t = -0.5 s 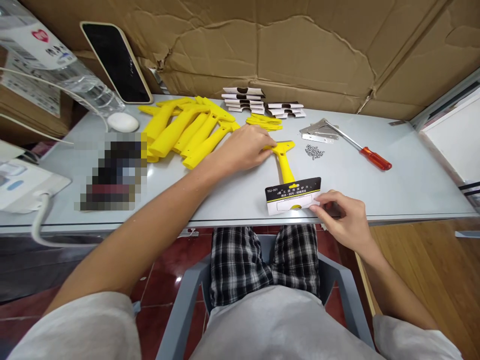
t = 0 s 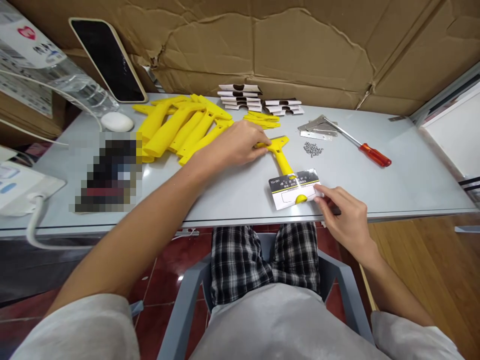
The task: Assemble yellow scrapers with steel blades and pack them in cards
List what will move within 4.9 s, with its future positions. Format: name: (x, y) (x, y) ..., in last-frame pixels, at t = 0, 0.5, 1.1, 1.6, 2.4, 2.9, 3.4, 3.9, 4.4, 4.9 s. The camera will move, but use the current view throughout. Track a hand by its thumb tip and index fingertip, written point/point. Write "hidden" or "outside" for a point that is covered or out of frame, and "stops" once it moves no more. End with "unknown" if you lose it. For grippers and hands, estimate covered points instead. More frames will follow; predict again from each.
assembled yellow scraper: hidden (287, 169) (295, 178) (296, 182) (293, 189) (294, 187) (291, 177) (286, 176) (285, 172) (289, 172)
black and white packaging card: (295, 189) (291, 192) (291, 168) (296, 171) (290, 160) (290, 157) (287, 150) (284, 147) stops
right hand: (319, 199)/(312, 187) (315, 196)/(308, 187) (310, 179)/(305, 171) (293, 202)/(291, 188) (295, 213)/(294, 194) (292, 223)/(288, 190) (283, 181)/(280, 157) (280, 166)/(279, 156) (277, 165)/(278, 148) (307, 192)/(313, 169)

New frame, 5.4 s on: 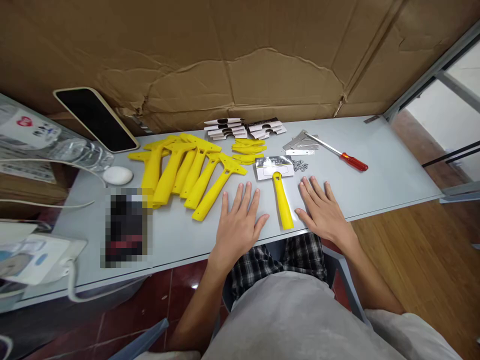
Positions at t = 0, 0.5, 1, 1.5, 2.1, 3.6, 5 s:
assembled yellow scraper: (281, 192) (281, 192) (281, 192) (280, 193) (301, 203) (357, 142) (361, 143)
black and white packaging card: (274, 167) (274, 167) (274, 167) (274, 167) (290, 183) (347, 127) (353, 127)
yellow scraper handle: (217, 188) (217, 188) (217, 188) (217, 188) (217, 188) (217, 188) (264, 200)
left hand: (265, 214)/(261, 189) (266, 213)/(256, 187) (265, 213)/(259, 190) (265, 212)/(259, 190) (264, 212)/(259, 190) (263, 211)/(258, 190) (255, 220)/(266, 220)
right hand: (296, 211)/(298, 184) (297, 211)/(302, 182) (296, 211)/(295, 187) (268, 183)/(278, 175) (298, 196)/(294, 187) (351, 136)/(353, 129) (334, 175)/(335, 171)

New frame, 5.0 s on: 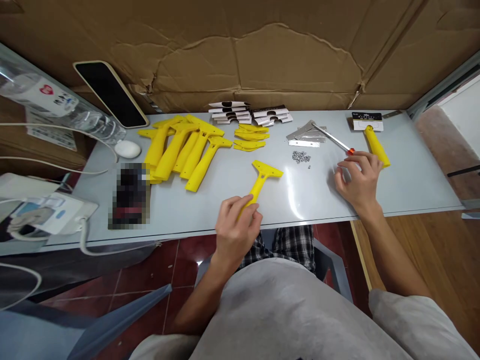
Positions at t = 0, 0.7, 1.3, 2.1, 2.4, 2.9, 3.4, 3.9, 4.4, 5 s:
yellow scraper handle: (257, 188) (257, 181) (266, 186) (266, 186) (266, 186) (266, 186) (266, 187) (269, 191) stops
steel blade: (304, 143) (304, 143) (304, 143) (302, 144) (299, 143) (269, 154) (272, 159) (272, 161) (268, 162) (267, 161)
left hand: (246, 207)/(256, 208) (272, 204)/(274, 189) (246, 187)/(244, 172) (256, 191)/(260, 181) (246, 174)/(249, 166) (251, 167)/(255, 154) (249, 165)/(247, 158) (249, 166)/(257, 161) (257, 163)/(260, 159) (253, 160)/(257, 163)
right hand: (338, 171)/(339, 167) (317, 183)/(313, 179) (320, 174)/(317, 167) (300, 133)/(299, 133) (300, 129)/(302, 135) (278, 151)/(274, 155) (280, 153)/(276, 158) (280, 154)/(276, 159) (274, 157)/(273, 159) (279, 168)/(282, 165)

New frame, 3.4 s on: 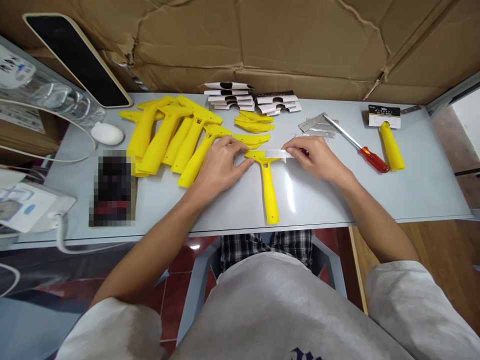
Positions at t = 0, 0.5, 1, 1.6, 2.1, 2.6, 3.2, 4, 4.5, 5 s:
yellow scraper handle: (269, 184) (272, 190) (273, 192) (273, 192) (273, 192) (273, 192) (273, 192) (273, 192) (273, 193) (276, 192)
steel blade: (277, 154) (278, 157) (274, 159) (272, 157) (274, 161) (271, 159) (273, 143) (271, 158) stops
left hand: (252, 159)/(250, 151) (252, 161)/(260, 155) (262, 159)/(265, 154) (257, 155)/(261, 159) (257, 156)/(261, 161) (258, 156)/(259, 161) (275, 161)/(269, 165) (262, 153)/(262, 153) (268, 164)/(265, 160) (264, 167)/(261, 165)
right hand: (288, 149)/(282, 153) (288, 150)/(282, 155) (282, 155)/(279, 155) (286, 166)/(288, 162) (293, 163)/(298, 161) (282, 164)/(279, 157) (276, 160)/(275, 150) (289, 161)/(282, 161) (284, 169)/(280, 163) (284, 166)/(279, 165)

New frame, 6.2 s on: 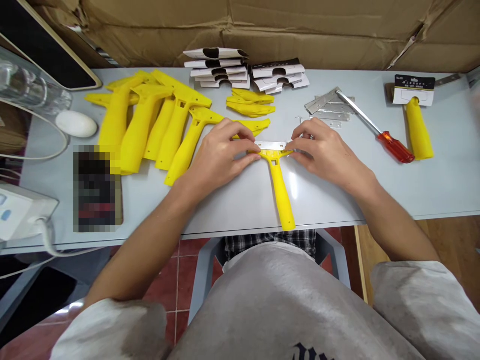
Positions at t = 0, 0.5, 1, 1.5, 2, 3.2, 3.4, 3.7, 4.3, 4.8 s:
yellow plastic clamp plate: (251, 125) (251, 125) (251, 125) (251, 125) (251, 125) (269, 120) (285, 128) (280, 147) (267, 139) (271, 147)
left hand: (259, 154)/(261, 156) (237, 170)/(240, 169) (240, 185)/(243, 174) (245, 188)/(245, 166) (244, 188)/(241, 163) (240, 183)/(245, 170) (244, 154)/(255, 145) (292, 135)/(283, 116) (262, 135)/(250, 121) (258, 150)/(256, 143)
right hand: (294, 151)/(285, 150) (307, 159)/(304, 162) (306, 186)/(306, 163) (301, 194)/(306, 163) (302, 193)/(308, 163) (285, 107)/(286, 111) (295, 105)/(294, 102) (274, 128)/(277, 102) (287, 150)/(284, 142) (293, 148)/(288, 144)

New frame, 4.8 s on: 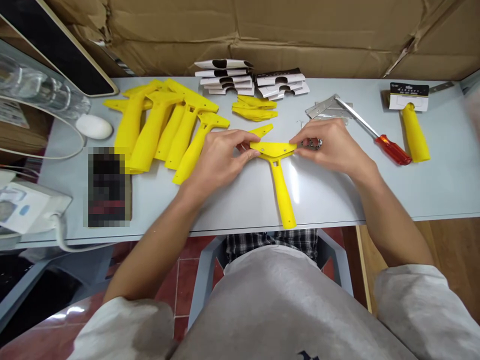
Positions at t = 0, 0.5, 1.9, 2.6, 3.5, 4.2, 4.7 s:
yellow scraper handle: (281, 184) (280, 184) (280, 184) (279, 184) (281, 175) stops
left hand: (260, 151)/(259, 145) (258, 150)/(256, 147) (257, 156)/(261, 149) (257, 149)/(261, 150) (253, 144)/(258, 146) (254, 182)/(258, 164) (255, 183)/(255, 163)
right hand: (294, 150)/(290, 146) (294, 149)/(289, 151) (288, 163)/(284, 153) (286, 155)/(283, 156) (291, 146)/(282, 148) (303, 184)/(299, 161) (303, 181)/(301, 158)

